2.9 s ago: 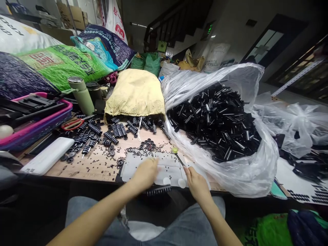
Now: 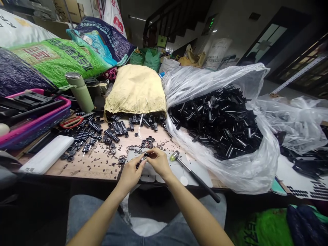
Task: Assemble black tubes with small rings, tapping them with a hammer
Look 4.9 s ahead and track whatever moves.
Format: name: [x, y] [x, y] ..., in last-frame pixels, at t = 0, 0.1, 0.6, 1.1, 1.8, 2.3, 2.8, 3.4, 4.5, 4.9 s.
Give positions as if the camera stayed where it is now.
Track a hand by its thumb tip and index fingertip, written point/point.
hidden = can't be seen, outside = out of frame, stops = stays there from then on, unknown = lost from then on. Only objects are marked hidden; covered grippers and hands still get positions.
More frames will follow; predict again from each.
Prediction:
black and silver ringed roller: [141, 161] [141, 162] [135, 160] [139, 159] [144, 158] [137, 154] [140, 158] [145, 162] [149, 169] [158, 164]
glossy black tube casing: hidden hidden hidden hidden hidden hidden [197, 138] [169, 165] [153, 168] [159, 163]
left hand: [146, 161]/[146, 153] [145, 161]/[146, 154] [140, 157]/[141, 152] [144, 157]/[145, 150] [147, 157]/[148, 149] [140, 153]/[141, 148] unknown
right hand: [148, 157]/[145, 154] [148, 158]/[145, 154] [145, 154]/[140, 149] [147, 150]/[145, 146] [152, 156]/[145, 151] [155, 136]/[153, 132] [197, 140]/[199, 140] [176, 154]/[173, 153] [149, 184]/[154, 151] [155, 173]/[159, 152]

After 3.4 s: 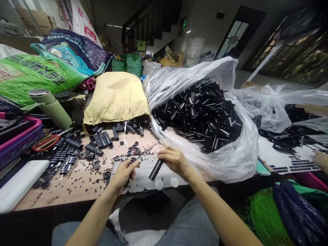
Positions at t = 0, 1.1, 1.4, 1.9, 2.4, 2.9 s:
hammer with yellow-green head and black grip: [182, 174] [182, 174] [182, 174] [181, 172] [160, 182] [173, 168]
black and silver ringed roller: [129, 172] [134, 179] [145, 171] [143, 170] [139, 174] [154, 189]
glossy black tube casing: [156, 169] [139, 176] [146, 169] [144, 169] [138, 172] [155, 187]
left hand: [140, 162]/[140, 166] [139, 160]/[141, 162] [146, 172]/[147, 160] [137, 174]/[146, 167] [156, 188]/[151, 167] [153, 184]/[157, 173]
right hand: [161, 157]/[158, 157] [136, 195]/[138, 158] [143, 181]/[145, 158] [179, 171]/[183, 175] [158, 182]/[157, 189] [172, 165]/[175, 172]

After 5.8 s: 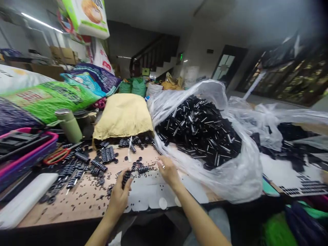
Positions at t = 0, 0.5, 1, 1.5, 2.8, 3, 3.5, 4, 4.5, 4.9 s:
hammer with yellow-green head and black grip: hidden [180, 186] [180, 186] [180, 186] [184, 186] [182, 197] [156, 214] [190, 185] stops
black and silver ringed roller: [126, 179] [127, 175] [135, 176] [131, 190] [147, 185] [147, 184] [145, 189] [139, 201] stops
glossy black tube casing: hidden [173, 144] [143, 179] [144, 188] [148, 183] [148, 183] [145, 187] [139, 199] stops
black and silver ringed roller: [143, 169] [143, 169] [143, 169] [143, 169] [143, 169] [143, 169] [143, 169] [140, 171] [137, 172] [132, 177]
left hand: [131, 177]/[129, 168] [137, 173]/[135, 171] [146, 178]/[142, 180] [136, 174]/[140, 171] [141, 190]/[150, 183] [141, 191]/[150, 183] [156, 201]/[157, 183] [150, 172]/[155, 169] [142, 179]/[144, 179] [135, 173]/[137, 176]
right hand: [160, 161]/[159, 157] [172, 146]/[171, 148] [145, 198]/[145, 162] [141, 215]/[148, 171] [179, 186]/[183, 188] [179, 195]/[179, 202] [154, 208]/[156, 218] [186, 182]/[189, 184] [144, 160]/[141, 157] [139, 166]/[139, 161]

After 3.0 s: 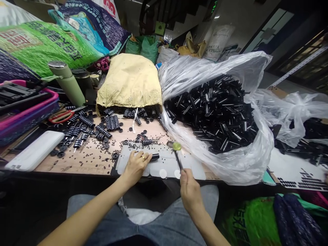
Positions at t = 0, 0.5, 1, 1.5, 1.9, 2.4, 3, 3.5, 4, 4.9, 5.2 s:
hammer with yellow-green head and black grip: [182, 173] [157, 184] [193, 164] stops
black and silver ringed roller: [151, 158] [148, 161] [142, 171] stops
glossy black tube casing: [152, 156] [148, 160] [142, 170] stops
black and silver ringed roller: [147, 142] [147, 142] [144, 143] [141, 144] [136, 148] [134, 149] [130, 151] [124, 148] [130, 148] [130, 148] [134, 147]
left hand: [144, 161]/[152, 156] [157, 171]/[159, 157] [154, 147]/[159, 144] [145, 151]/[147, 152] [139, 146]/[141, 148] [137, 148]/[139, 150] [133, 149]/[136, 149] [127, 145]/[130, 144] [133, 148]/[136, 142] [134, 147]/[137, 144] [137, 147]/[140, 142]
right hand: [180, 171]/[178, 176] [155, 178]/[156, 185] [188, 160]/[190, 162] [148, 134]/[146, 130] [143, 139]/[143, 134] [140, 145]/[139, 140] [139, 144]/[135, 142] [142, 134]/[139, 132] [136, 142]/[137, 139] [144, 139]/[142, 136] [140, 142]/[138, 139]

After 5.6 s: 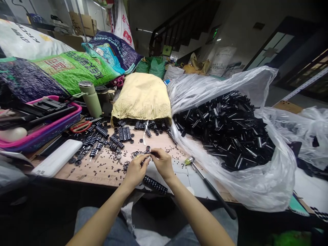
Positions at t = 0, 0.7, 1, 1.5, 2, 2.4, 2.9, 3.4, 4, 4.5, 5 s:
black and silver ringed roller: [145, 160] [146, 160] [141, 158] [137, 157] [144, 159] [137, 157] [140, 159] [131, 162] [155, 166] [161, 164] [151, 160]
left hand: [149, 159]/[152, 154] [150, 160]/[152, 156] [145, 157]/[145, 150] [143, 154]/[145, 152] [149, 158]/[150, 152] [141, 153]/[142, 146] [144, 160]/[144, 154] [136, 154]/[135, 154] [159, 167]/[161, 159] [165, 166]/[164, 158] [161, 160]/[157, 164]
right hand: [152, 155]/[150, 151] [154, 156]/[150, 152] [151, 157]/[147, 147] [151, 147]/[148, 147] [151, 156]/[151, 153] [150, 174]/[148, 166] [157, 175]/[155, 173] [142, 140]/[138, 142] [161, 159]/[160, 160] [214, 150]/[208, 153] [166, 169]/[161, 164]

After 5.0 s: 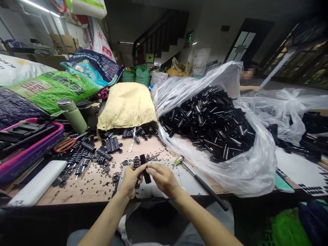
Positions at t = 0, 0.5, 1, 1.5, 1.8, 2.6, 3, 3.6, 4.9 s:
hammer with yellow-green head and black grip: [199, 180] [199, 180] [199, 180] [199, 180] [199, 180] [174, 190] [177, 180] [181, 181] [182, 174]
black and silver ringed roller: [137, 166] [137, 179] [139, 183] [147, 179] [152, 175] [146, 180] [152, 178] [146, 168] hidden
glossy black tube casing: [145, 169] [152, 165] [143, 180] [149, 178] [153, 173] [146, 178] [153, 176] [147, 167] hidden
left hand: [146, 164]/[144, 169] [139, 165]/[144, 159] [144, 165]/[147, 165] [150, 172]/[152, 167] [149, 179]/[156, 171] [163, 196]/[156, 173] [152, 181]/[158, 172] [149, 172]/[148, 160] [134, 149]/[130, 144]
right hand: [152, 173]/[147, 169] [144, 182]/[155, 150] [141, 199]/[143, 161] [145, 193]/[148, 163] [171, 178]/[176, 164] [168, 191]/[166, 199] [171, 181]/[174, 189] [180, 179]/[181, 190] [178, 173]/[182, 176]

